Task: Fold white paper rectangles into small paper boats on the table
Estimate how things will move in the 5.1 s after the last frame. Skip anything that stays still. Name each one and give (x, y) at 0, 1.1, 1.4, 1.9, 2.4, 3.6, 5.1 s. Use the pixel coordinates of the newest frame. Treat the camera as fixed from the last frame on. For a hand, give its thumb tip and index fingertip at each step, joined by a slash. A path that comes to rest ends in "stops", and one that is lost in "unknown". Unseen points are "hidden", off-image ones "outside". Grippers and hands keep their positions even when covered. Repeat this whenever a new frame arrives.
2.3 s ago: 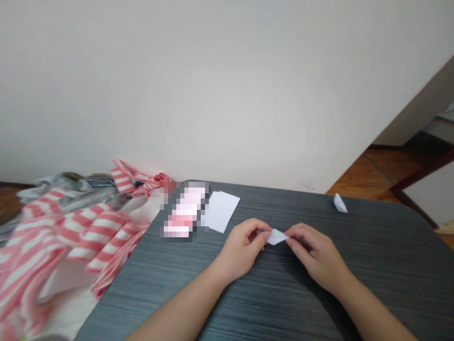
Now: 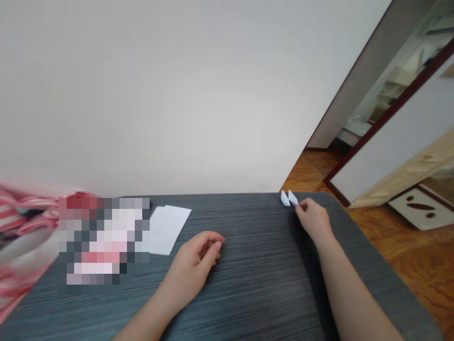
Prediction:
white paper rectangle: (167, 229) (167, 229) (166, 223) (166, 222) (203, 226) (230, 251) (236, 243)
left hand: (221, 243)/(224, 244) (169, 244)/(178, 238) (161, 237)/(159, 230) (150, 234)/(155, 240) (169, 229)/(171, 228) (205, 244)/(207, 236) (208, 246)/(209, 257)
right hand: (298, 207)/(298, 209) (228, 252)/(223, 232) (231, 251)/(226, 231) (232, 250)/(228, 231) (233, 250)/(230, 230) (230, 247)/(216, 251) (229, 243)/(224, 235)

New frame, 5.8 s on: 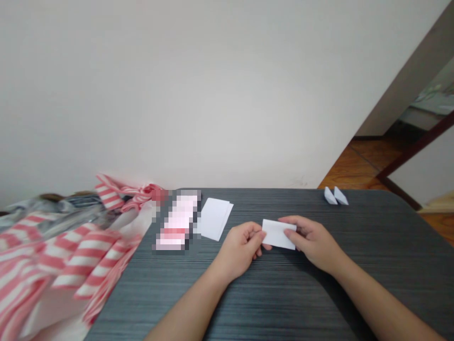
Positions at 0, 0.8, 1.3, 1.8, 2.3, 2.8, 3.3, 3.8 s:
white paper rectangle: (279, 234) (282, 245) (283, 247) (284, 249) (282, 246) (282, 244) (281, 242) (281, 240)
left hand: (267, 233)/(266, 243) (271, 242)/(272, 256) (272, 244)/(272, 258) (271, 244)/(272, 258) (270, 242)/(271, 256) (270, 241)/(270, 254) (269, 239)/(270, 251) (269, 238)/(270, 249)
right hand: (285, 232)/(278, 224) (277, 235)/(275, 239) (276, 234)/(275, 239) (276, 232)/(275, 240) (277, 232)/(275, 239) (279, 230)/(279, 241) (282, 230)/(282, 242) (285, 229)/(288, 242)

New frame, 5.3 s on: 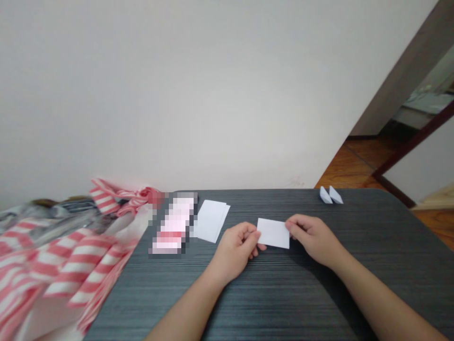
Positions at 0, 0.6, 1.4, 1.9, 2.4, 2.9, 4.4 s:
white paper rectangle: (273, 233) (270, 252) (273, 251) (273, 245) (273, 257) (272, 255) (270, 240)
left hand: (261, 232)/(261, 240) (267, 239)/(271, 242) (264, 236)/(263, 250) (261, 231)/(261, 244) (269, 242)/(270, 255) (266, 239)/(265, 252) (265, 234)/(263, 232)
right hand: (286, 224)/(289, 236) (279, 238)/(283, 249) (280, 235)/(283, 245) (283, 231)/(285, 240) (277, 237)/(280, 247) (276, 236)/(275, 242) (281, 237)/(270, 239)

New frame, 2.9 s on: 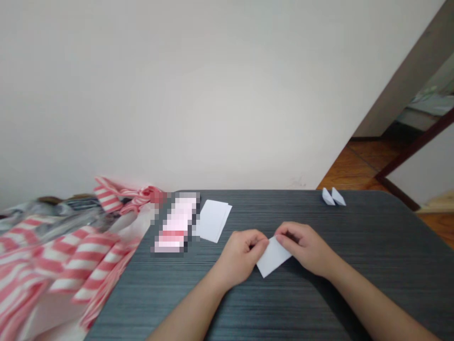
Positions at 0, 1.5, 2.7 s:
white paper rectangle: (273, 257) (272, 242) (273, 238)
left hand: (268, 241)/(266, 254) (266, 236)/(265, 233) (268, 239)/(267, 249)
right hand: (278, 238)/(277, 244) (283, 239)/(272, 241) (278, 239)/(270, 233)

